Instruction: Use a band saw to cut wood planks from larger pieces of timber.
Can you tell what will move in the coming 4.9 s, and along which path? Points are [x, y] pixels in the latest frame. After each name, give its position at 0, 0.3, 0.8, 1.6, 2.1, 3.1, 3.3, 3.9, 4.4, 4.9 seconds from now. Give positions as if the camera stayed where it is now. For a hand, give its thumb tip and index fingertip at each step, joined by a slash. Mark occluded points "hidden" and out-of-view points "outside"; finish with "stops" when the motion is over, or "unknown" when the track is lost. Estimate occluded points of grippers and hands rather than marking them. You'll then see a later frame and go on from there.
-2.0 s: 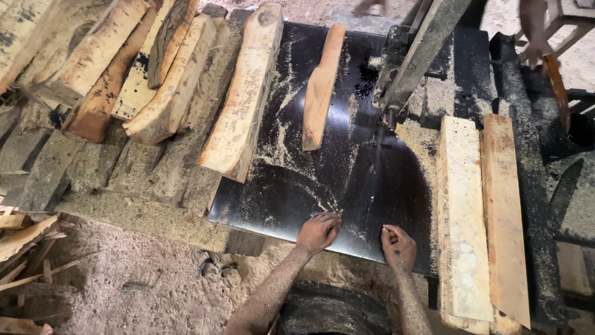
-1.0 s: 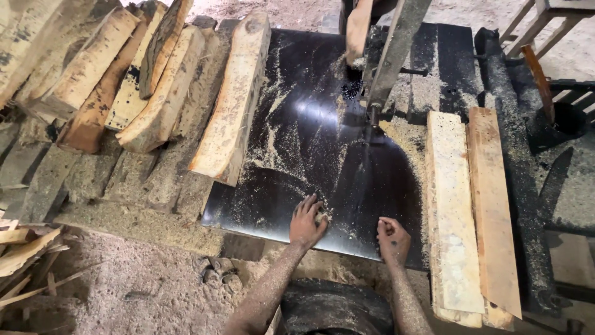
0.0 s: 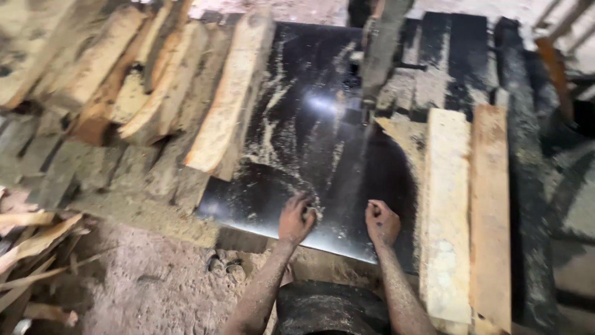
small tapered orange timber piece: [296, 83] [296, 83] [296, 83] [379, 124] [361, 156] [285, 126] [294, 82] [293, 102] stops
short flat orange plank: hidden hidden hidden hidden hidden [367, 206] [382, 208] [454, 184] [468, 189] [468, 189]
left hand: [315, 212]/[312, 200] [305, 208]/[295, 195] [308, 206]/[301, 194] [387, 138]/[357, 112] [369, 195]/[336, 160] [298, 171]/[288, 150] [302, 128]/[301, 111] [325, 222]/[325, 206] [324, 213]/[323, 203] [325, 218]/[323, 210]
right hand: [370, 204]/[372, 200] [368, 205]/[370, 202] [367, 198]/[369, 195] [368, 147]/[376, 143] [345, 214]/[359, 201] [365, 285]/[397, 263] [377, 287]/[406, 269] [429, 264]/[476, 252] [401, 231]/[416, 216] [360, 208]/[364, 201]

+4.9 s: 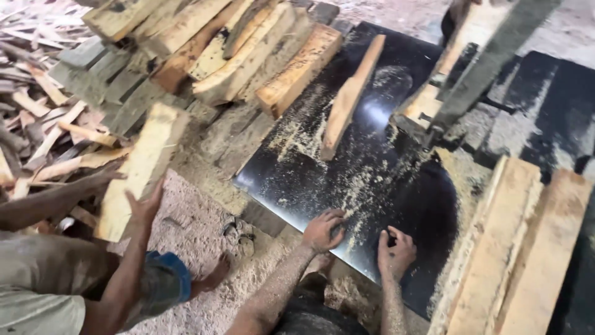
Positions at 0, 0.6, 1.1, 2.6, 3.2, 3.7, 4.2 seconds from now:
large pale timber with a knot: [448, 70] [448, 70] [448, 70] [420, 192] [364, 271] [345, 220] [400, 115]
long pale plank with dark streaks: hidden hidden hidden hidden [375, 257] [386, 284] [400, 289]
left hand: [342, 229]/[343, 221] [360, 216]/[358, 200] [361, 210]/[357, 196] [406, 243]/[387, 187] outside/[315, 280] outside/[341, 329] [377, 217]/[392, 191]
right hand: [381, 233]/[388, 227] [400, 222]/[400, 222] [405, 221]/[404, 224] [376, 235]/[399, 230] outside/[340, 315] outside outside

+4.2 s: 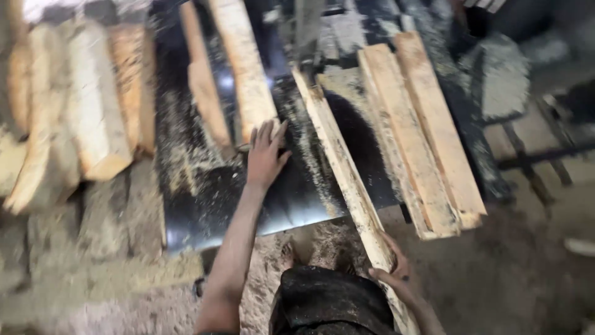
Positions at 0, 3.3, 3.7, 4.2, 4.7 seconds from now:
large pale timber with a knot: [242, 61] [228, 50] stops
long pale plank with dark streaks: [348, 186] [416, 92] [437, 117] [434, 103] [442, 115]
left hand: [292, 153]/[286, 124] [282, 203]/[275, 190] [290, 195]/[282, 182] [342, 203]/[325, 178] [335, 168]/[316, 147]
right hand: [369, 273]/[382, 233] [427, 157]/[452, 137] [432, 167]/[456, 145] [429, 160]/[453, 138] [439, 167]/[464, 144]

